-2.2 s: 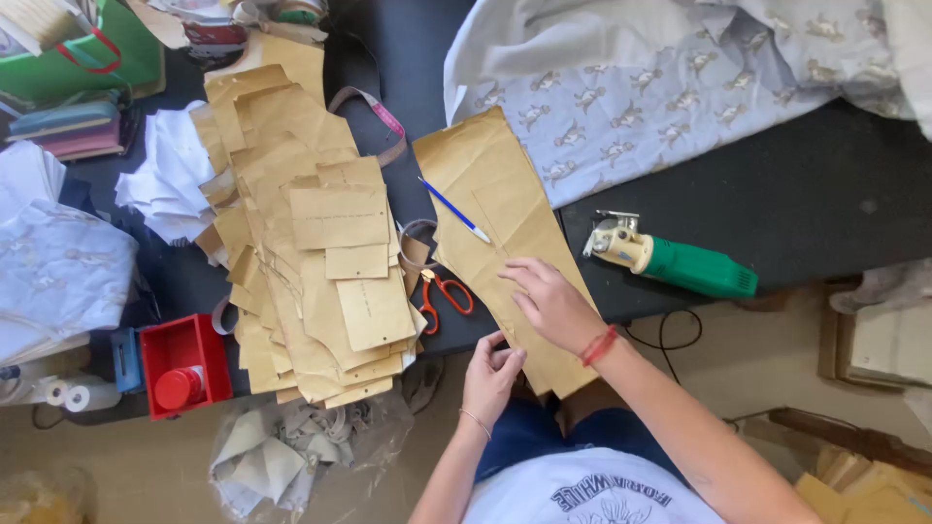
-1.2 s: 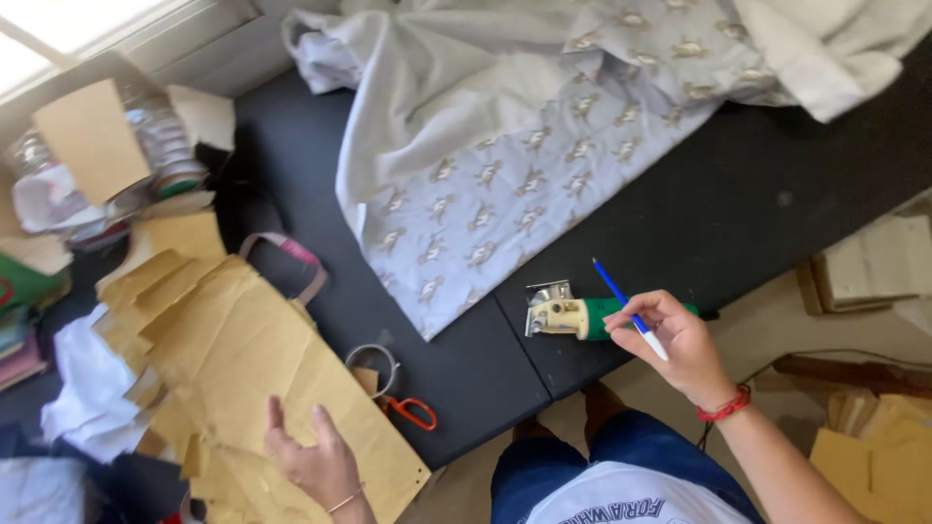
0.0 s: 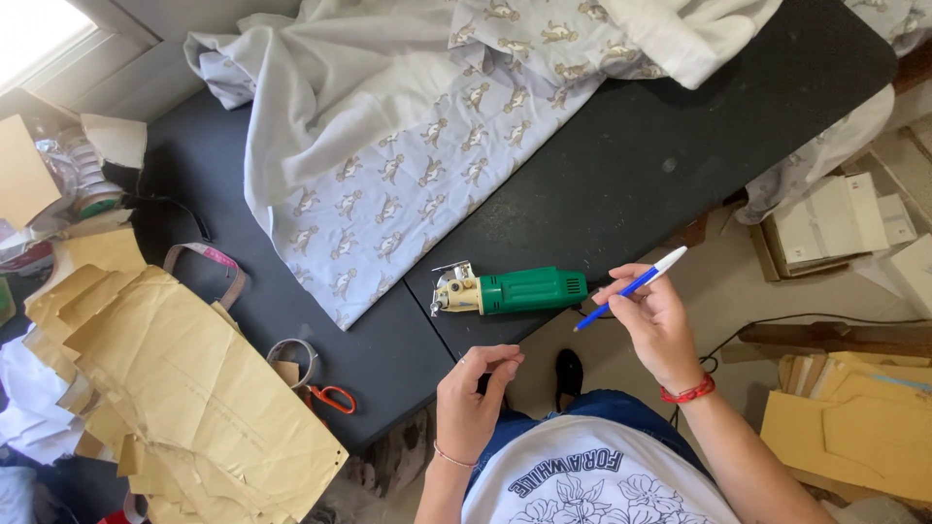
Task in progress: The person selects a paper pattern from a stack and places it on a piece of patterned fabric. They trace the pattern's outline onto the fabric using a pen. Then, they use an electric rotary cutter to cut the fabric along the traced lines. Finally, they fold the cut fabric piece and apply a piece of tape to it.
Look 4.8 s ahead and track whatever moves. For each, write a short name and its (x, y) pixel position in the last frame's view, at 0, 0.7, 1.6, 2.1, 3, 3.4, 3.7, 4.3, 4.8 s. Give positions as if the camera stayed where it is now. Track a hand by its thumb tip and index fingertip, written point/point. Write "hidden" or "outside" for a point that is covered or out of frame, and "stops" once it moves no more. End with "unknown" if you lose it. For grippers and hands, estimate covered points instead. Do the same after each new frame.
blue and white pen: (631, 288) hidden outside outside outside outside outside outside (922, 445)
large brown paper trouser pattern: hidden hidden hidden hidden hidden hidden (875, 419) outside outside
left hand: (511, 362)/(515, 355) (556, 354)/(564, 350) outside (792, 419)/(788, 413) outside (925, 500)/(920, 481) (852, 435)/(843, 405) outside outside
right hand: (615, 296)/(614, 275) (669, 310)/(679, 345) outside outside/(907, 519) outside outside outside outside/(930, 459) (920, 430)/(892, 435)

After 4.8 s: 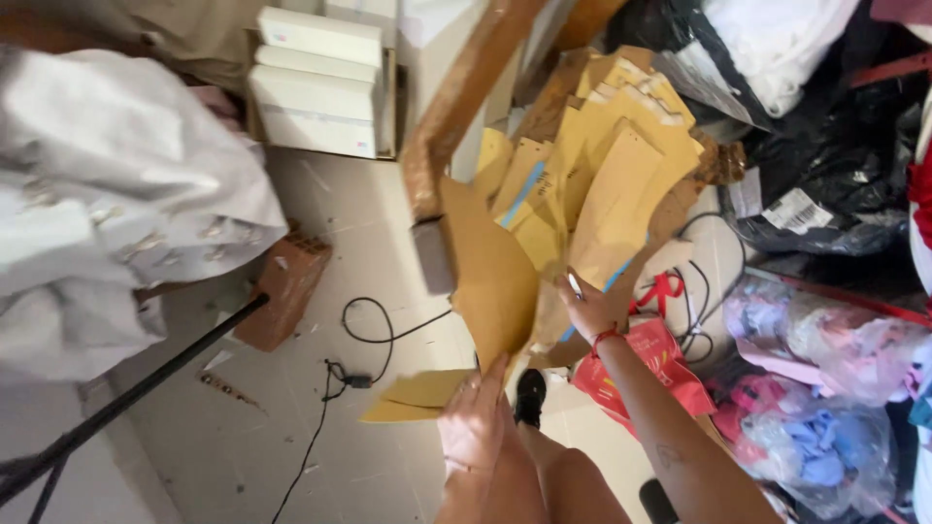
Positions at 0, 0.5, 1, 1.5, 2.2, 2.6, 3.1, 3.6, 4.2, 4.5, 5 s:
blue and white pen: (577, 290) outside outside outside outside outside outside outside outside outside outside
large brown paper trouser pattern: (488, 284) outside outside outside outside stops
narrow brown paper trouser pattern: (590, 218) outside outside outside outside outside outside outside outside outside outside
left hand: (491, 375)/(503, 356) outside outside outside outside outside outside outside outside outside outside
right hand: (561, 278)/(568, 271) outside outside outside outside outside outside outside outside outside outside

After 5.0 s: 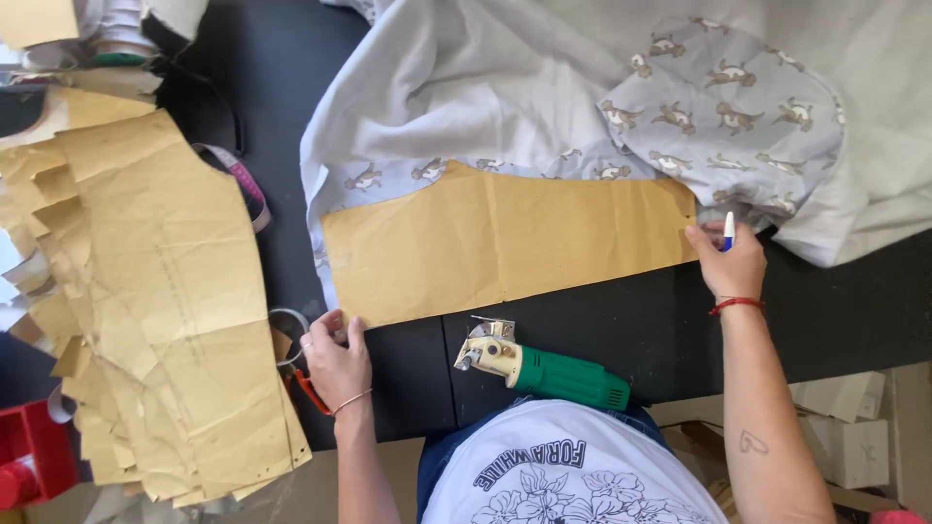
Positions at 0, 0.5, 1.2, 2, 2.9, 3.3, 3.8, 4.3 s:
blue and white pen: (728, 240) (717, 237) (715, 233) (719, 219) (717, 222) (720, 222) (718, 231) (669, 234)
left hand: (356, 322)/(339, 317) (344, 310)/(336, 317) (344, 313)/(336, 322) (352, 316)/(342, 323) (351, 315)/(332, 320) (462, 290)/(412, 253) (499, 248)/(468, 180) (496, 246)/(474, 199)
right hand: (690, 230)/(706, 231) (678, 218)/(692, 216) (678, 224)/(693, 223) (680, 210)/(696, 209) (679, 207)/(692, 212) (681, 209)/(696, 213) (679, 216)/(692, 221) (659, 223)/(660, 221)

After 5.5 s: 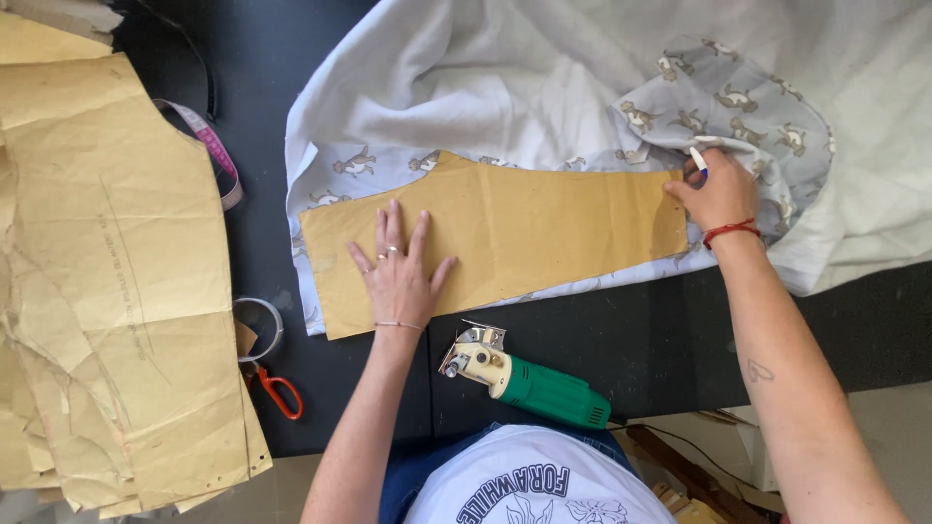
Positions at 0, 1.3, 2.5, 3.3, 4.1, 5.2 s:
blue and white pen: (703, 167) (754, 104) (712, 235) (717, 224) (632, 85) (663, 78)
narrow brown paper trouser pattern: (495, 233) (493, 210) (500, 219) (495, 226) (488, 168) (488, 168)
pale blue animal-print fabric: (582, 102) (573, 76) (571, 86) (571, 86) (574, 84) (568, 92)
left hand: (452, 260)/(426, 212) (329, 177)/(299, 130) (333, 304)/(319, 304) (329, 300)/(306, 288) (367, 28)/(356, 32) (395, 126)/(366, 76)
right hand: (669, 186)/(688, 170) (712, 109)/(736, 58) (681, 227)/(692, 225) (687, 228)/(706, 217) (643, 91)/(621, 66) (653, 77)/(669, 63)

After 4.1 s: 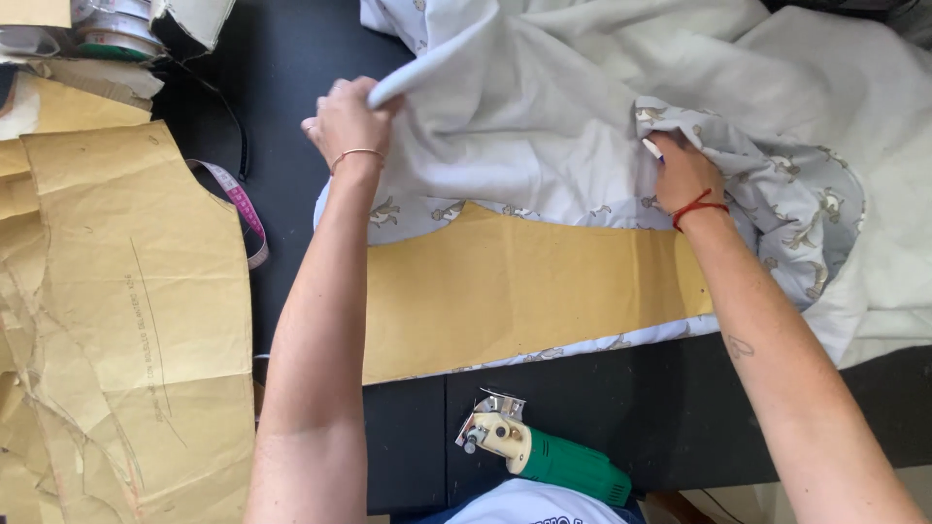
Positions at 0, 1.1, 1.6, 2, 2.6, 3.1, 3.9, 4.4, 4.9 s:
blue and white pen: (658, 156) (689, 148) (770, 172) (730, 178) (734, 268) (736, 280) (732, 282) (614, 295) (704, 278)
narrow brown paper trouser pattern: (517, 288) (517, 288) (517, 288) (517, 288) (519, 265) (525, 273) (517, 272) (518, 270) (509, 270)
pale blue animal-print fabric: (597, 146) (590, 155) (588, 143) (581, 132) stops
left hand: (397, 96)/(386, 99) (420, 193)/(395, 144) (333, 209)/(314, 204) (336, 189)/(319, 186) (344, 361)/(338, 351) (359, 361)/(354, 383) (361, 358)/(352, 380) (448, 324)/(419, 289) (443, 328)/(416, 294)
right hand: (670, 164)/(647, 136) (679, 147)/(695, 135) (771, 173)/(753, 166) (727, 161)/(713, 151) (715, 262)/(719, 253) (699, 272)/(715, 264) (697, 270)/(708, 272) (574, 280)/(585, 257) (680, 256)/(694, 225)

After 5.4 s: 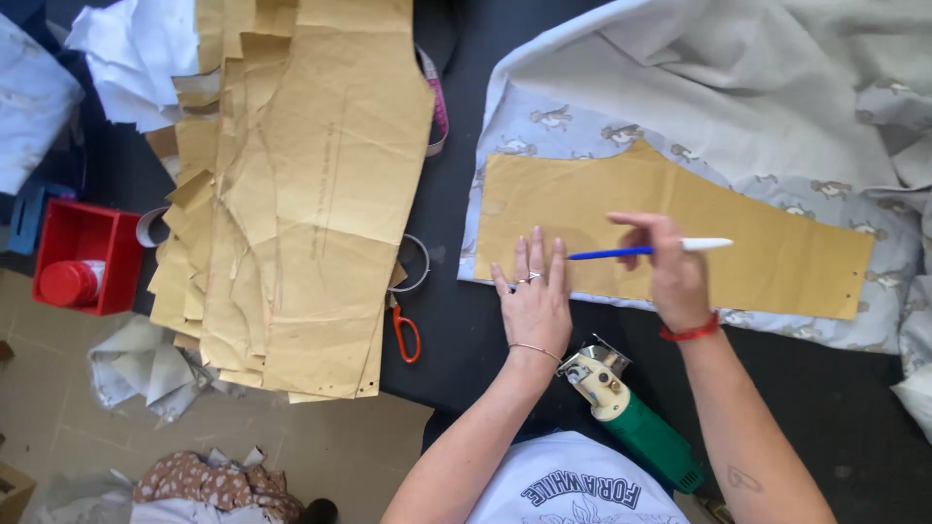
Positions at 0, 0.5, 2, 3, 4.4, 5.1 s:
blue and white pen: (648, 250) (501, 223) (716, 144) (921, 272) (558, 278) (763, 281)
left hand: (566, 291)/(560, 240) (565, 291)/(563, 260) (569, 290)/(550, 188) (722, 277)/(757, 253) (486, 265)/(497, 262) (482, 265)/(507, 259)
right hand: (667, 220)/(616, 213) (480, 246)/(482, 239) (685, 134)/(684, 134) (898, 251)/(899, 249) (542, 283)/(534, 277) (734, 292)/(727, 282)

